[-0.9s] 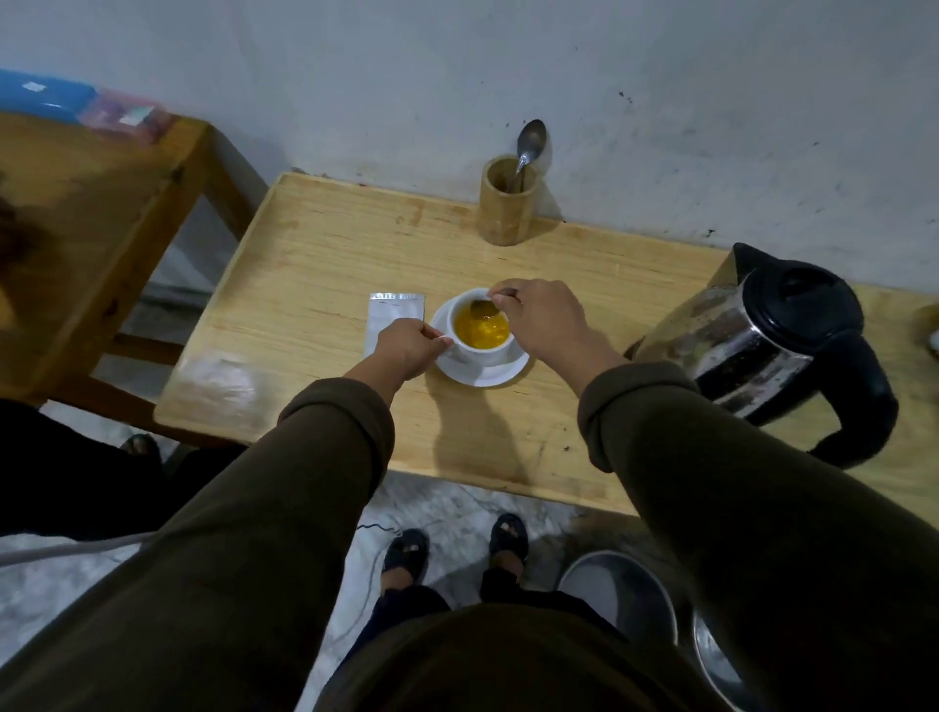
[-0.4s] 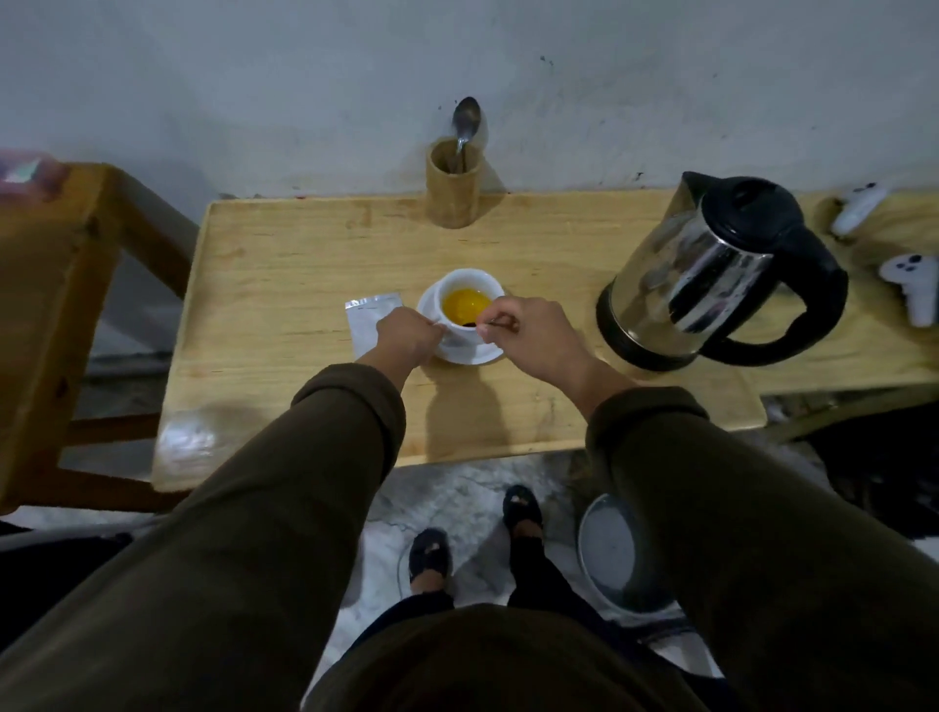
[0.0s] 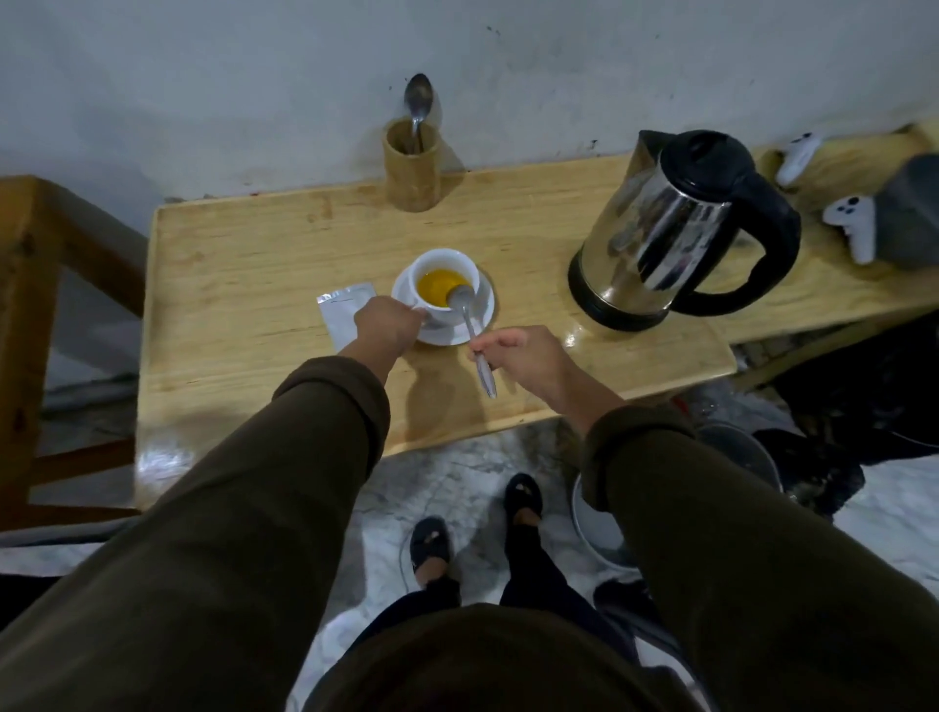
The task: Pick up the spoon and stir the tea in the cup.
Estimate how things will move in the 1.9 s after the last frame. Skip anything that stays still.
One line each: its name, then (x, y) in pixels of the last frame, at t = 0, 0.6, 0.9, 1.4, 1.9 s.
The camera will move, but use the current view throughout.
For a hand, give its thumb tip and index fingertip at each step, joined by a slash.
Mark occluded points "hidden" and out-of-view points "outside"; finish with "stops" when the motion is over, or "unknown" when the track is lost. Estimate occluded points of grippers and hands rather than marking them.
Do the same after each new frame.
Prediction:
metal teaspoon: (474, 338) (519, 313) stops
right hand: (480, 350)/(469, 348) (532, 339)/(525, 337) (533, 338)/(528, 335) (534, 322)/(541, 331) (538, 321)/(538, 318)

